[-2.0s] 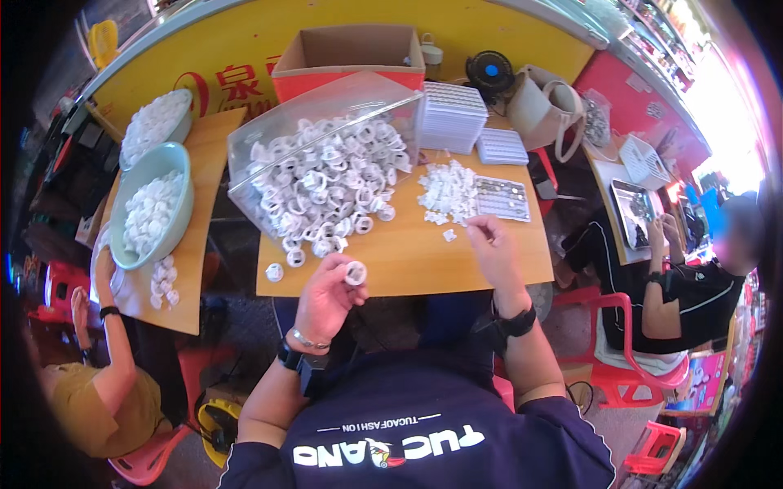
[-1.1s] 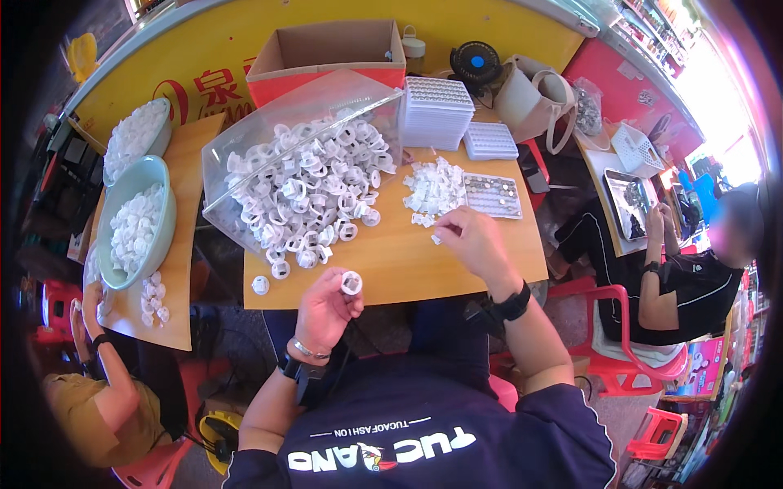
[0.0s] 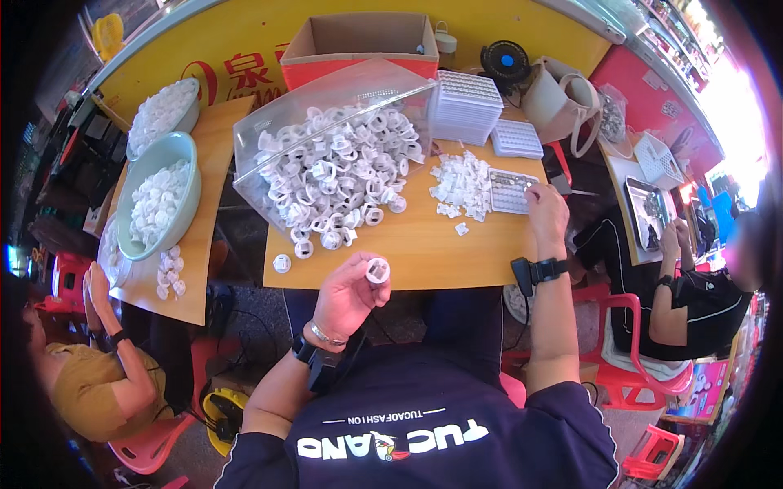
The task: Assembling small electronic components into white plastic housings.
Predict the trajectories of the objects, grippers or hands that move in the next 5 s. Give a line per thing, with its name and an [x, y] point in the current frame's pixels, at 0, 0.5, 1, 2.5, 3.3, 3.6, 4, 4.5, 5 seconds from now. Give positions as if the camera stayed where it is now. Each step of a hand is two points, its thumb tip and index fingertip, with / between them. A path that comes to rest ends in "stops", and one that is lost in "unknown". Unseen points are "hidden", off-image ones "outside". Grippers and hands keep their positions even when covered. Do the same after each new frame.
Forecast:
white plastic ring housing: [378, 270] [384, 274] [387, 278] [371, 274] [367, 281] [376, 280] [385, 279] [382, 278] [387, 272]
silver button cell battery: hidden [421, 264] [389, 277] hidden hidden hidden hidden hidden hidden
left hand: [360, 260]/[377, 263] [367, 271]/[382, 267] [375, 275]/[388, 271] [354, 267]/[366, 267] [349, 277]/[363, 277] [357, 276]/[372, 275] [365, 273]/[384, 273] [360, 270]/[381, 271] [370, 270]/[383, 266]
right hand: [528, 197]/[530, 192] [428, 270]/[425, 259] [399, 282]/[398, 275] [537, 207]/[543, 208] [541, 202]/[544, 202] [542, 202]/[543, 201] [402, 270]/[398, 273] [403, 274]/[393, 273] [408, 269]/[408, 261]

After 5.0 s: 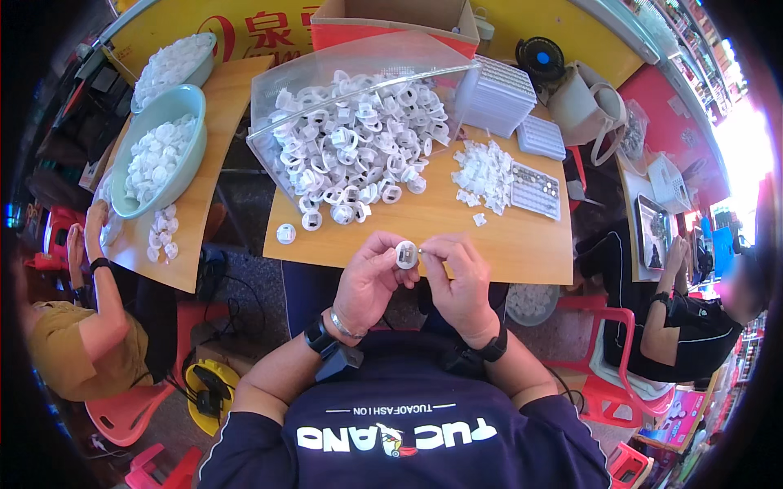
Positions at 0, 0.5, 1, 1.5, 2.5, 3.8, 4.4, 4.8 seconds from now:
white plastic ring housing: [406, 254] [408, 257] [407, 259] [408, 263] [408, 271] [401, 258] stops
left hand: [389, 250]/[402, 247] [398, 253]/[407, 249] [398, 256]/[409, 252] [398, 259]/[411, 254] [398, 263]/[411, 260] [396, 253]/[403, 253] stops
right hand: [429, 254]/[430, 246] [420, 263]/[422, 252] [417, 263]/[419, 256] [415, 266]/[420, 261] [419, 267]/[427, 265] [405, 271]/[412, 261] stops

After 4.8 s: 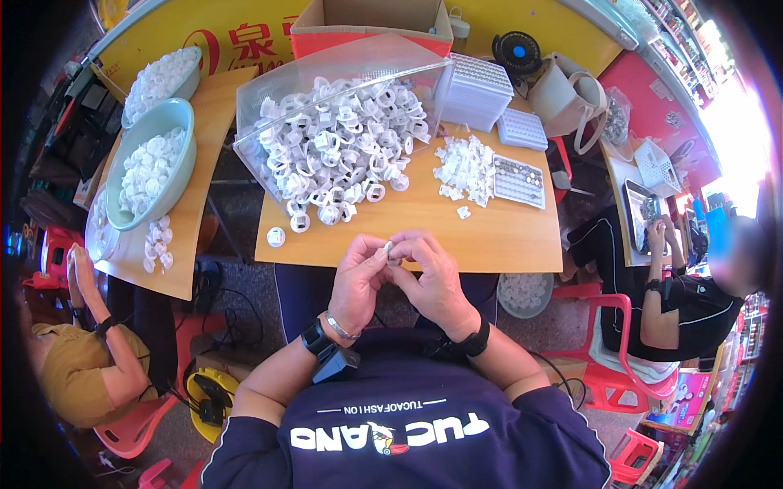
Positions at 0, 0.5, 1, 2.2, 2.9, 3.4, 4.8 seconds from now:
white plastic ring housing: [390, 252] [396, 248] [375, 248] [387, 249] [381, 252] [386, 255] [394, 250]
small white plastic cover: [464, 211] [464, 211] [464, 211] [458, 210] [432, 227] [408, 243] hidden
left hand: [381, 249]/[387, 247] [393, 262]/[397, 242] [365, 250]/[373, 242] [369, 246]/[384, 245] [360, 248]/[382, 245] [369, 252]/[385, 250] [390, 253]/[402, 243]
right hand: [392, 265]/[399, 255] [397, 266]/[407, 254] [414, 244]/[418, 228] [462, 212]/[464, 210] [402, 257]/[393, 255] [416, 240]/[412, 242] [402, 251]/[406, 243]

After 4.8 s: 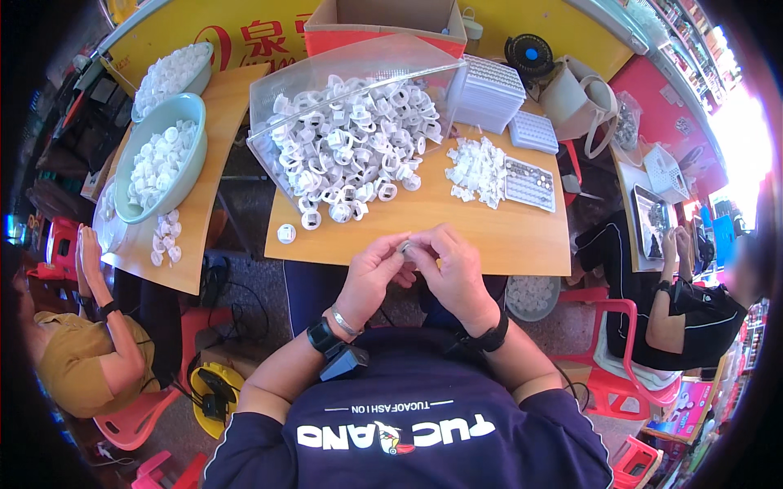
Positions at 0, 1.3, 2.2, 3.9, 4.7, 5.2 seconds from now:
white plastic ring housing: hidden hidden hidden hidden [424, 195] [414, 234]
left hand: [402, 252]/[414, 243] [402, 253]/[411, 241] [391, 253]/[400, 241] [368, 235]/[380, 229] [384, 239]/[394, 229] [405, 239]/[420, 234]
right hand: [414, 251]/[418, 243] [410, 249]/[419, 246] [404, 248]/[404, 243] [490, 48]/[484, 43] [432, 187]/[426, 199] [421, 222]/[410, 238]

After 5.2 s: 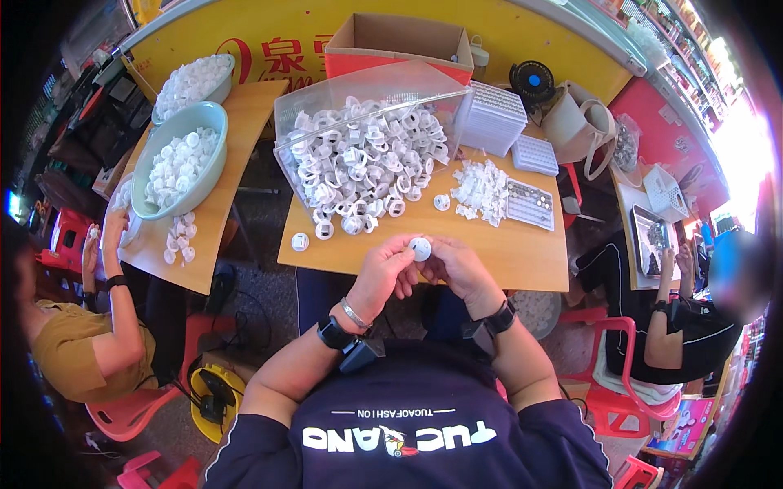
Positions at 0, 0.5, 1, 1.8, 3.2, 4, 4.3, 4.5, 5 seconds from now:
white plastic ring housing: [420, 248] [412, 254] [414, 253] [401, 256] hidden hidden hidden hidden hidden
white plastic ring housing: [442, 202] [442, 202] [442, 202] [442, 202] [439, 202] [430, 218] [418, 233] [415, 232] [413, 241]
left hand: [411, 252]/[425, 248] [406, 254]/[417, 246] [412, 262]/[421, 245] [399, 256]/[409, 250] [388, 261]/[397, 252] [410, 235]/[417, 221] [415, 235]/[422, 222] [409, 233]/[417, 222] [405, 243]/[413, 232]
right hand: [427, 237]/[415, 253] [422, 253]/[423, 244] [423, 256]/[422, 246] [414, 259]/[412, 249] [436, 209]/[445, 201] [437, 213]/[431, 212] [427, 226]/[421, 228] [423, 227]/[417, 231] [427, 240]/[422, 243]

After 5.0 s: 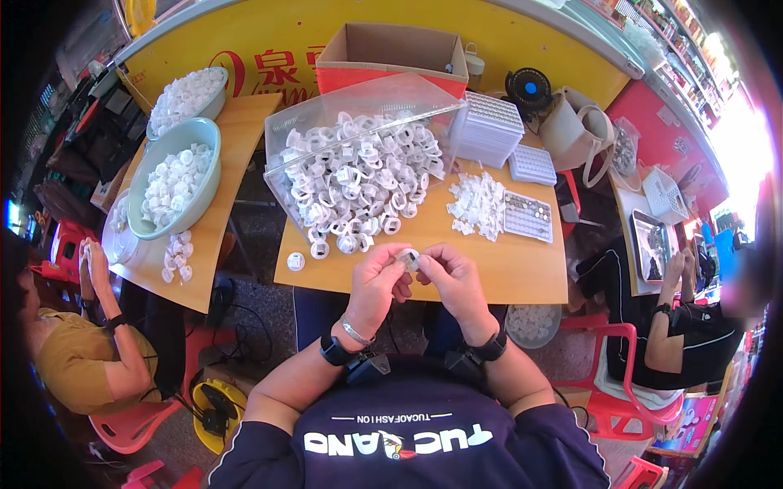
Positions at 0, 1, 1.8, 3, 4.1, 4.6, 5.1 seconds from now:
white plastic ring housing: [409, 259] [390, 278] [414, 262] [416, 265] [419, 299] [413, 290] [413, 285]
left hand: [401, 261]/[409, 250] [370, 272]/[393, 266] [396, 260]/[406, 258] [396, 264]/[410, 263] [408, 294]/[417, 293] [395, 282]/[406, 284] [395, 278]/[408, 280]
right hand: [424, 258]/[419, 260] [417, 286]/[416, 278] [416, 272]/[421, 252] [506, 240]/[506, 234] [424, 294]/[429, 293] [545, 230]/[550, 228] [541, 228]/[541, 226]

